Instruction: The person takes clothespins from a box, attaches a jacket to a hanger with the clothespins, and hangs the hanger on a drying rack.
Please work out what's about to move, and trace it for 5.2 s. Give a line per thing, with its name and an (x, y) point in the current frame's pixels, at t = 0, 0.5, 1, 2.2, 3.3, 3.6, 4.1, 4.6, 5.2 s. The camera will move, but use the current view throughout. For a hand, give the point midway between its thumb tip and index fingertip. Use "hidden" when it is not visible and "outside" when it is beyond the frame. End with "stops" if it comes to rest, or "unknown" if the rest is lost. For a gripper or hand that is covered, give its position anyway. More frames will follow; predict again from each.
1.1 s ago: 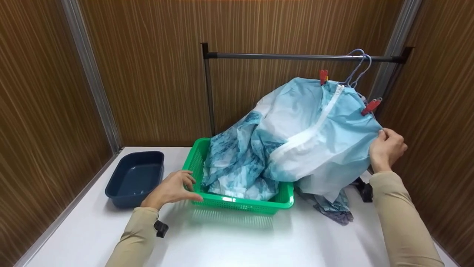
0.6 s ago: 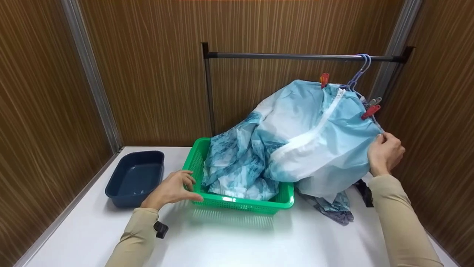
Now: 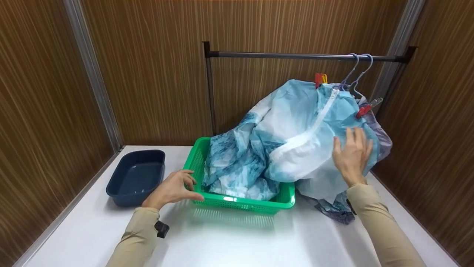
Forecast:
left hand: (203, 196) (203, 196) (202, 196) (203, 196) (202, 186) (200, 184) (195, 180) (188, 174) (185, 168)
right hand: (345, 131) (296, 142) (258, 152) (238, 183) (242, 174) (242, 169) (242, 156) (255, 130) (291, 119)

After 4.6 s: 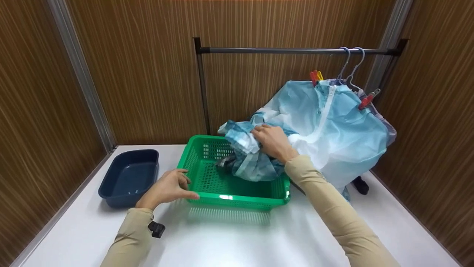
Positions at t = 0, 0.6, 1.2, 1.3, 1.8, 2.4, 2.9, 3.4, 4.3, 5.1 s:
blue and white jacket pinned to a hanger: (315, 135) (323, 135) (323, 136) (323, 136) (324, 137) (326, 136) (330, 138) stops
purple-gray patterned jacket: (390, 133) (390, 133) (390, 133) (390, 133) (390, 133) (390, 133) (390, 133) (390, 133) (252, 159) (279, 143)
left hand: (198, 195) (193, 189) (193, 189) (193, 188) (194, 189) (194, 190) (189, 192) (188, 192) (189, 191) (188, 195)
right hand: (260, 137) (294, 120) (290, 132) (280, 133) (271, 149) (284, 140) (291, 151) (279, 146) (271, 145) (302, 135)

